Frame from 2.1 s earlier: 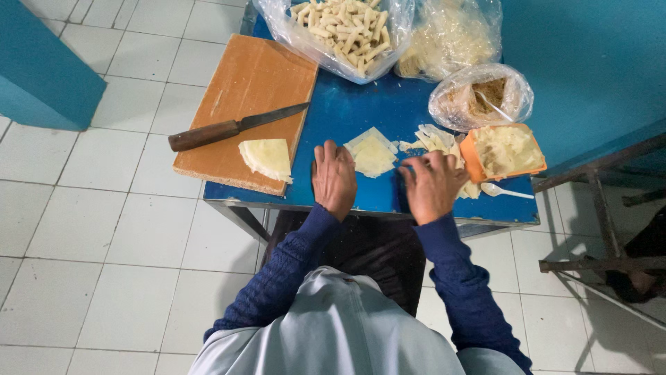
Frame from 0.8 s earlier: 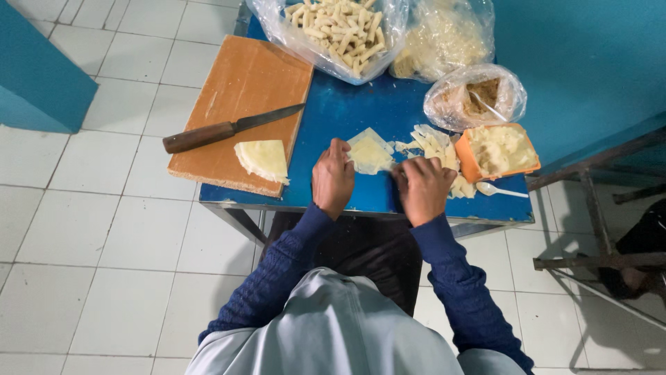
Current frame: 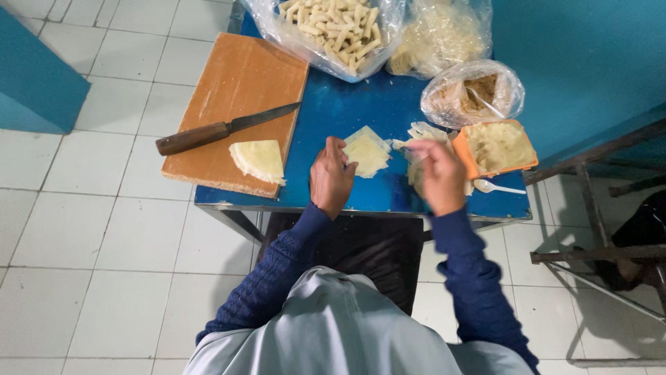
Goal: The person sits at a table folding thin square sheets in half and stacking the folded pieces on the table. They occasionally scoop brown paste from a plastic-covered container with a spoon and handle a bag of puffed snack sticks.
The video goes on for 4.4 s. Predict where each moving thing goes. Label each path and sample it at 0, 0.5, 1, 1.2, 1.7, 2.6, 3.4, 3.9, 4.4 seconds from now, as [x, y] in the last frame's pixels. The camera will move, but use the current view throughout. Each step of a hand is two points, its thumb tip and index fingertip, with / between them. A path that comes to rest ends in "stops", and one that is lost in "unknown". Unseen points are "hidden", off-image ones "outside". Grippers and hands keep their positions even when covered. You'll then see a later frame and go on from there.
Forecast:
white plastic spoon: [484, 102] [487, 101] [491, 104] [497, 103] [393, 157] [425, 140] [485, 109] stops
left hand: [353, 167]/[342, 147] [349, 164]/[342, 144] [349, 164]/[342, 144] [349, 163]/[341, 144] [349, 161]/[342, 140] [347, 158]/[341, 133] [351, 155]/[347, 135] [351, 160]/[350, 142] [353, 161]/[353, 145]
right hand: [424, 153]/[417, 146] [498, 97]/[495, 102] [506, 97]/[507, 96] [517, 106]/[514, 102] [417, 161]/[411, 159] [455, 148]/[448, 145] [392, 169]/[395, 161] [392, 161]/[397, 161] [390, 162]/[395, 161]

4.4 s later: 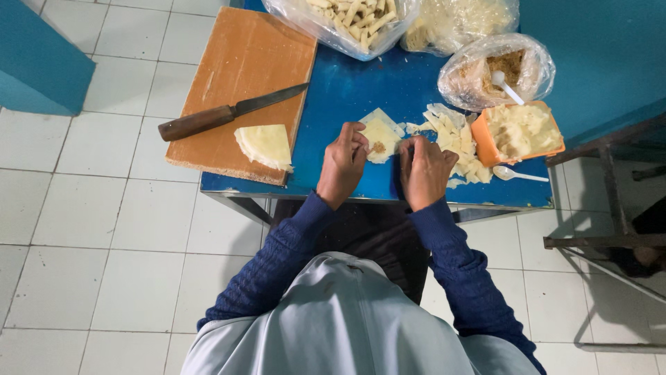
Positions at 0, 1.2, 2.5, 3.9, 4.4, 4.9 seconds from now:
left hand: [363, 145]/[363, 128] [372, 166]/[372, 144] [372, 142]/[371, 136] [368, 139]/[367, 137] [367, 140]/[367, 129] [368, 139]/[369, 127]
right hand: [402, 146]/[408, 145] [391, 154]/[392, 151] [380, 135]/[382, 135] [375, 142]/[378, 137] [371, 134]/[374, 129] [374, 133]/[377, 129]

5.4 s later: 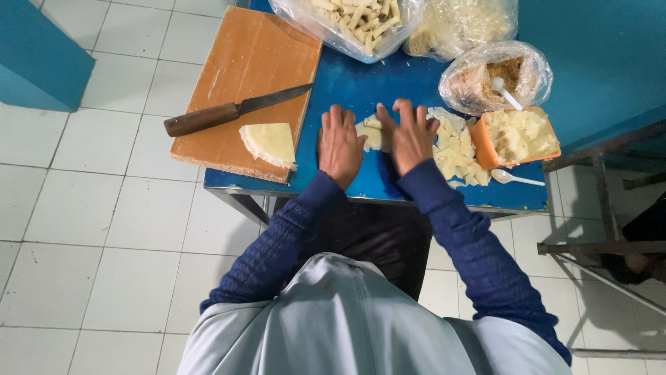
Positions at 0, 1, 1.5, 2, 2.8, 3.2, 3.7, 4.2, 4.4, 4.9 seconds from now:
white plastic spoon: [507, 94] [506, 95] [507, 81] [519, 88] [511, 89] [412, 128] [400, 135] [467, 106] [538, 80] [509, 94]
left hand: [362, 141]/[352, 122] [359, 142]/[351, 135] [357, 137]/[356, 132] [358, 138]/[357, 129] [360, 135]/[358, 121] [360, 134]/[359, 119] [366, 134]/[365, 117] [372, 139]/[369, 120] [369, 153]/[372, 128] [367, 151]/[371, 131]
right hand: [392, 125]/[373, 103] [508, 72]/[506, 75] [523, 84]/[519, 92] [529, 76]/[526, 77] [528, 87]/[527, 81] [423, 122]/[422, 117] [420, 139]/[414, 136] [494, 118]/[497, 115] [557, 80]/[552, 78] [401, 147]/[400, 138]

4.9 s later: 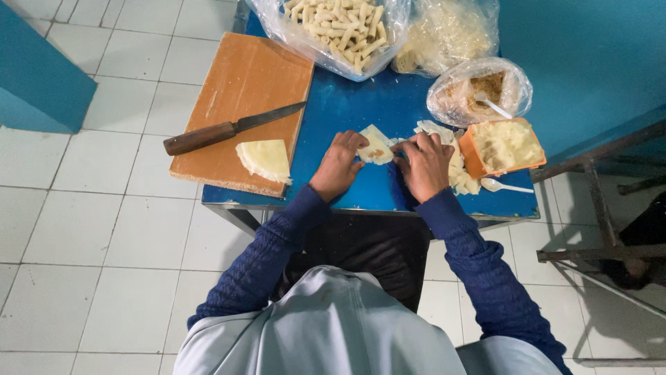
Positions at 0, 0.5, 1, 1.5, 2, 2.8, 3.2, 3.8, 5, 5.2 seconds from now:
thin pastry wrapper: [376, 147] [376, 147] [374, 147] [372, 147] [371, 143] [370, 147] [371, 145] [370, 145] [373, 130] [374, 132]
left hand: [362, 165]/[365, 145] [361, 163]/[366, 145] [361, 165]/[368, 145] [366, 168]/[368, 149] [364, 141]/[367, 142] [366, 153]/[369, 145] [367, 142]/[370, 139] [369, 135]/[370, 134] [361, 146]/[365, 138] [359, 153]/[363, 146]
right hand: [394, 159]/[394, 150] [392, 155]/[394, 147] [392, 157]/[383, 134] [382, 150]/[382, 149] [374, 142]/[375, 138] [373, 153]/[375, 142] [369, 147]/[373, 145] [368, 144]/[370, 138] [399, 147]/[375, 126] [397, 148]/[377, 132]

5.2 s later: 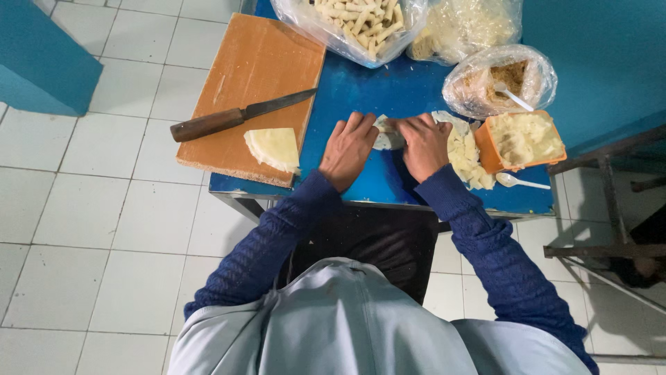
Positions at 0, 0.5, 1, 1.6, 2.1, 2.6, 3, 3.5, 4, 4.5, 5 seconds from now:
thin pastry wrapper: [385, 122] [376, 118] [397, 82] hidden hidden hidden hidden hidden hidden hidden hidden
thin pastry wrapper: [387, 140] [387, 140] [387, 140] [394, 136] [385, 166] stops
pale pastry scrap: hidden hidden hidden hidden [427, 140] [384, 172] [382, 181] [380, 175] [387, 177] [408, 171] [388, 169]
left hand: [369, 143]/[373, 136] [364, 158]/[375, 142] [368, 152]/[377, 142] [382, 119]/[380, 114] [361, 161]/[357, 156] [367, 172]/[373, 154] [369, 171]/[373, 165] [371, 181]/[377, 156] [374, 181]/[369, 177] [330, 142]/[338, 123] [370, 172]/[366, 169]
right hand: [408, 138]/[388, 122] [397, 122]/[376, 99] [390, 76]/[387, 53] [425, 173]/[435, 169] [433, 140]/[439, 139] [409, 168]/[402, 163] [394, 177]/[399, 171] [390, 170]/[394, 157] [383, 181]/[387, 155] [403, 173]/[404, 152] [384, 165]/[389, 151]

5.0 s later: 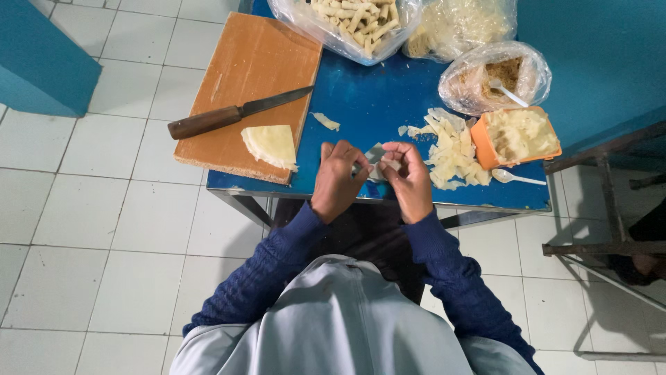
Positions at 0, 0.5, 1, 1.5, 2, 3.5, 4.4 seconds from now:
white plastic spoon: [510, 94] [510, 94] [510, 94] [504, 92] [506, 91] [398, 163] [500, 85]
left hand: [368, 170]/[363, 166] [367, 165]/[361, 161] [370, 165]/[370, 160] [369, 168]/[369, 157] [361, 173]/[350, 163] [365, 160]/[364, 142] [374, 184]/[372, 156]
right hand: [382, 163]/[386, 149] [383, 168]/[388, 146] [392, 174]/[398, 150] [511, 90]/[517, 85] [517, 81]/[512, 82] [431, 167]/[420, 162] [421, 163]/[414, 152]

